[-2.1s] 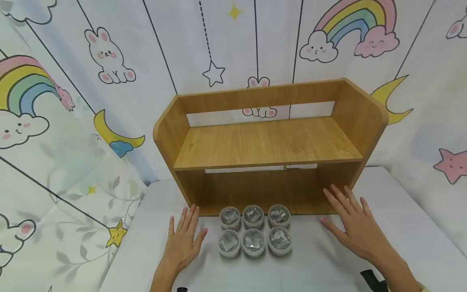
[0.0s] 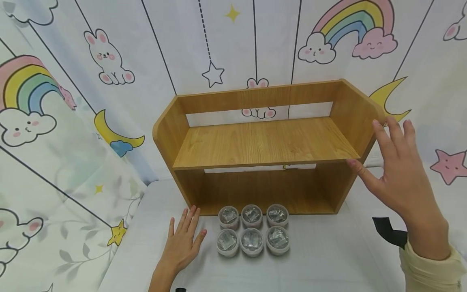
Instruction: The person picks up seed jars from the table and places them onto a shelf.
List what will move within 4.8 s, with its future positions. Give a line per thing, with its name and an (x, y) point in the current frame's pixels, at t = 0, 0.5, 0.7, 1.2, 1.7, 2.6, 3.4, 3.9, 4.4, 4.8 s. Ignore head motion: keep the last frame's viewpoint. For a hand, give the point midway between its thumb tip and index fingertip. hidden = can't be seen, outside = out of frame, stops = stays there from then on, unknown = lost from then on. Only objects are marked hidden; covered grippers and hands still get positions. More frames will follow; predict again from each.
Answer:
right hand: (363, 143) (365, 130) (366, 125) (374, 121) stops

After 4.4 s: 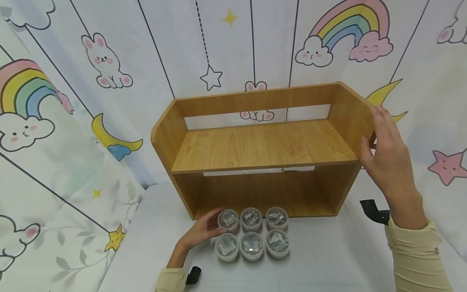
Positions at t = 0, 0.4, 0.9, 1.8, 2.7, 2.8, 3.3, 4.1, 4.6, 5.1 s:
clear seed jar with red label: (228, 221) (235, 222) (234, 222) (234, 221) (225, 217) (224, 216) (220, 212) (205, 191) (201, 175) (198, 160)
left hand: (227, 220) (226, 219) (231, 220) (233, 220) (224, 216) (223, 215) (218, 210) (202, 190) (197, 174) (195, 158)

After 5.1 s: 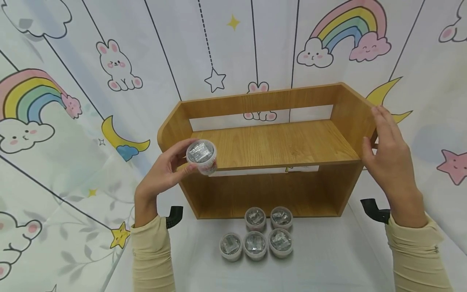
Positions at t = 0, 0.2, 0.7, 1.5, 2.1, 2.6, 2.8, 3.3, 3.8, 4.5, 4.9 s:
clear seed jar with red label: (202, 156) (203, 150) (205, 141) stops
left hand: (199, 154) (199, 148) (203, 139) (203, 135) (201, 133) (198, 129) (197, 129) (193, 137) (191, 158) (199, 177) (208, 188)

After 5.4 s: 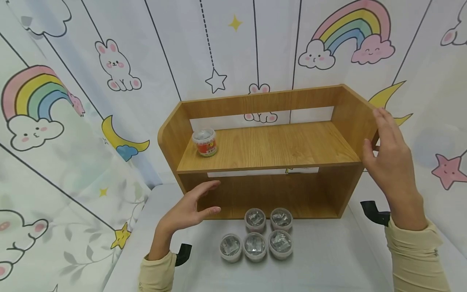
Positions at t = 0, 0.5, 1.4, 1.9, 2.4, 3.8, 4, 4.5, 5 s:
clear seed jar with red label: (255, 220) (255, 220) (255, 220) (255, 220) (255, 220) (252, 214) (251, 212) (253, 210) (259, 209)
left hand: (221, 197) (231, 202) (249, 214) (253, 218) (256, 221) (252, 214) (252, 212) (254, 210) (260, 209)

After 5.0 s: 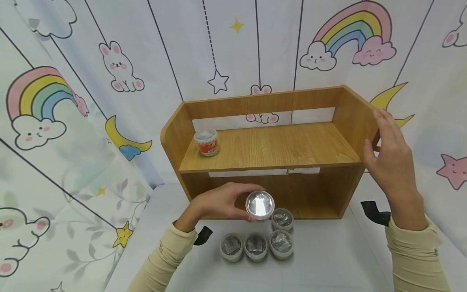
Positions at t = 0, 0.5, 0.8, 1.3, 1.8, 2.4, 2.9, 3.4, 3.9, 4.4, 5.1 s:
clear seed jar with red label: (260, 206) (265, 195) (267, 185) (267, 161) (265, 143) (262, 135) (260, 136) (258, 139) stops
left hand: (261, 207) (265, 195) (267, 183) (268, 162) (266, 143) (264, 132) (261, 132) (259, 135) (258, 135) (253, 131) (244, 141)

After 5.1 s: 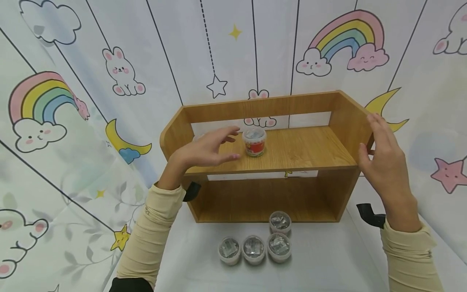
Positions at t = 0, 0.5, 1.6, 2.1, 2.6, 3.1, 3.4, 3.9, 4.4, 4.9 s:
left hand: (242, 143) (240, 155) (242, 186) (253, 197) (267, 206) (271, 210) (274, 212) (276, 216) (280, 220) (283, 223)

